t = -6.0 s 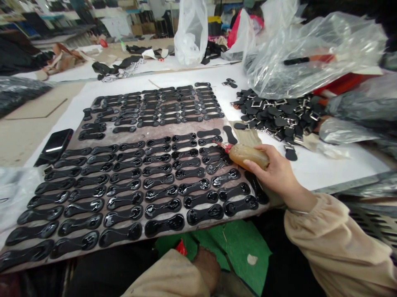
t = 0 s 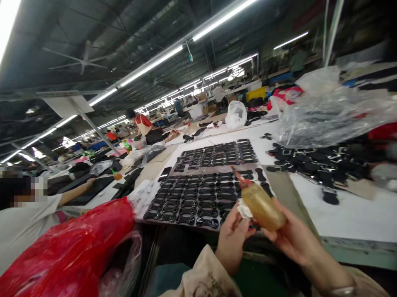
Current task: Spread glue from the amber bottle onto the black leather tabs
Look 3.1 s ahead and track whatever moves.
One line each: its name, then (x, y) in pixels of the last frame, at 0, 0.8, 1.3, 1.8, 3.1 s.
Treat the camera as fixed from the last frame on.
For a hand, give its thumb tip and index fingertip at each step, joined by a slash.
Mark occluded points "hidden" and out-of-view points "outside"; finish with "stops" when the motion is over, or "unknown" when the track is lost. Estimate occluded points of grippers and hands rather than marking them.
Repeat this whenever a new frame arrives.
amber glue bottle with red nozzle: (262, 206) (232, 213) (226, 207) (235, 204) (242, 202)
crumpled white tissue: (244, 210) (220, 206) (221, 220) (230, 227) (248, 225)
left hand: (245, 217)/(240, 202) (213, 210)/(219, 204) (212, 222)/(219, 217) (221, 225)/(227, 221) (237, 225)/(248, 222)
right hand: (266, 202)/(258, 200) (237, 206)/(227, 206) (233, 202)/(225, 201) (243, 199)/(231, 201) (252, 198)/(242, 200)

